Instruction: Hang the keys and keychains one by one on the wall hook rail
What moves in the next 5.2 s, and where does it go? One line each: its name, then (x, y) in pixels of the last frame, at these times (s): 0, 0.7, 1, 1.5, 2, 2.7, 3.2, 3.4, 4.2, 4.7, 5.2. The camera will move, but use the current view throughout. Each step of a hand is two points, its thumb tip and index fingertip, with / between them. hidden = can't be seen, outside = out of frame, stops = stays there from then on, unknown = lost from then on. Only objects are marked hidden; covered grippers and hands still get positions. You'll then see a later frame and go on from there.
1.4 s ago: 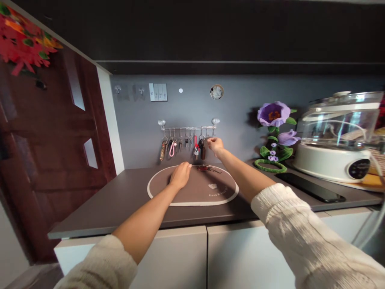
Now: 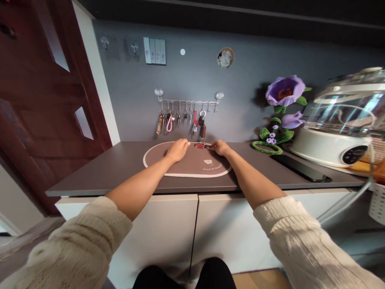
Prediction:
key bunch with metal clasp: (209, 147) (209, 146) (207, 144) (202, 139) (195, 141) (195, 141) (192, 142) (193, 141) (193, 143) (196, 142) (196, 142)
left hand: (189, 143)/(187, 148) (190, 144)/(189, 148) (191, 145)/(191, 148) (195, 146)/(196, 146) (199, 147)/(193, 144) (190, 141)/(191, 143) (188, 137)/(189, 139) (188, 137)/(188, 139) (190, 139)/(192, 141) (195, 142)/(194, 139) (193, 137)/(194, 140)
right hand: (211, 150)/(210, 150) (207, 143)/(209, 143) (207, 135)/(208, 136) (207, 129)/(207, 129) (200, 136)/(201, 133) (205, 131)/(206, 130) (200, 142)/(201, 139) (198, 143)/(199, 141) (195, 141)/(194, 142) (198, 137)/(199, 139) (198, 137)/(200, 137)

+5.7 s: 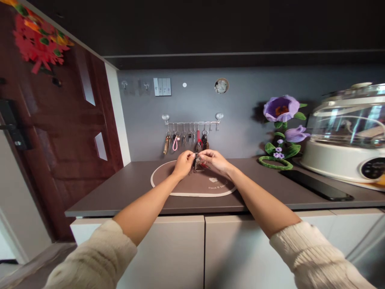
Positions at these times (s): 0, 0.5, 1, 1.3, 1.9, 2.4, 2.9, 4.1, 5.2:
key bunch with metal clasp: (197, 161) (199, 160) (208, 144) (213, 136) (212, 138) (211, 140) stops
key with red tag: hidden hidden (203, 165) (203, 165) (203, 165) (203, 165) (203, 165) (203, 165) (192, 163)
left hand: (194, 154)/(194, 158) (195, 156)/(196, 158) (193, 159)/(194, 164) (193, 160)/(194, 164) (193, 160)/(194, 164) (192, 160)/(194, 164) (192, 160)/(194, 164) (193, 165)/(194, 166) (190, 159)/(192, 161)
right hand: (200, 156)/(199, 156) (201, 155)/(203, 157) (209, 137)/(211, 139) (217, 130)/(217, 131) (214, 130)/(214, 131) (214, 134)/(214, 135) (212, 140)/(212, 139) (208, 164)/(207, 166) (200, 156)/(200, 160)

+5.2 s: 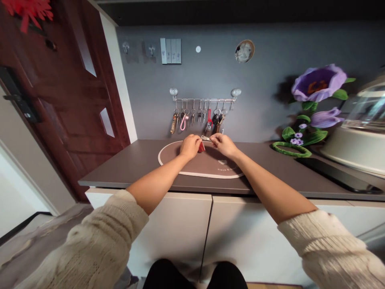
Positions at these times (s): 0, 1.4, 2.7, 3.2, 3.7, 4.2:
key with red tag: (203, 144) (205, 144) (223, 129) (234, 118) (233, 119) (231, 120)
right hand: (211, 138)/(210, 142) (207, 141)/(207, 141) (224, 125)/(225, 128) (235, 115)/(236, 114) (234, 115)/(233, 114) (236, 121)/(235, 120)

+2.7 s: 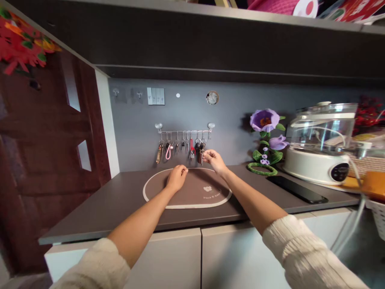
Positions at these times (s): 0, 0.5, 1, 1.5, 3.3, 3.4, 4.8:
brown braided strap keychain: (159, 153) (159, 153) (159, 153) (159, 153) hidden (161, 148) (165, 129)
pink loop keychain: (168, 151) (168, 151) (168, 151) (168, 151) hidden (169, 152) (173, 133)
black fob with brown leather strap: (198, 150) (198, 150) (198, 150) (198, 150) (198, 150) (198, 150) (199, 136)
key bunch with metal clasp: (203, 149) (203, 149) (203, 149) (203, 149) (203, 149) (203, 149) (204, 130)
key with red tag: (203, 157) (211, 145) (211, 146) (209, 146) (210, 145) (209, 144) (209, 127)
right hand: (203, 153)/(205, 155) (212, 143)/(212, 142) (211, 142)/(210, 141) (213, 147)/(213, 147) (206, 145)/(215, 142) (205, 145)/(214, 141) (201, 128)/(208, 126)

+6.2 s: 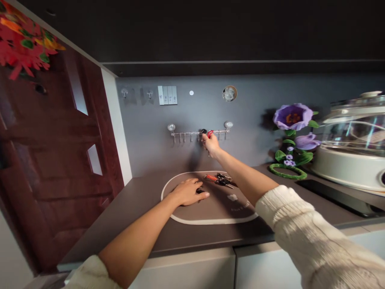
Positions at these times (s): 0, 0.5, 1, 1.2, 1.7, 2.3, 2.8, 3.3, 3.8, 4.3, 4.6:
pink loop keychain: (199, 191) (199, 190) (188, 186) stops
red strap keychain with keys: (210, 136) (222, 184) hidden hidden hidden hidden hidden hidden hidden hidden hidden
left hand: (209, 195)/(204, 184) (208, 186)/(198, 188) (197, 164)/(187, 181) (180, 169)/(180, 193) (175, 172)/(177, 196) (189, 167)/(186, 173) (193, 183)/(193, 184) (192, 185)/(191, 189) (189, 181)/(189, 183) (181, 178)/(186, 174) (182, 171)/(185, 170)
right hand: (202, 134)/(203, 136) (215, 179)/(212, 173) (209, 162)/(215, 181) (220, 163)/(224, 186) (227, 168)/(228, 191) (201, 167)/(202, 168) (202, 174)/(199, 175) (202, 174)/(198, 174) (203, 174)/(199, 175) (201, 174)/(198, 175) (197, 175)/(194, 174)

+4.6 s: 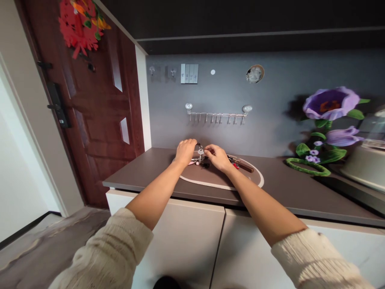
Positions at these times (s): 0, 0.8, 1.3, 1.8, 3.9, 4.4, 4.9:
brown braided strap keychain: (199, 150) (202, 147) (204, 150) (202, 159) hidden (189, 133) (188, 134)
left hand: (193, 146)/(196, 146) (195, 145)/(198, 145) (198, 147)/(203, 146) (205, 145)/(205, 148) (181, 139)/(182, 143) stops
right hand: (206, 151)/(204, 151) (208, 147)/(206, 148) (211, 143)/(210, 145) (209, 144)/(207, 145) unknown

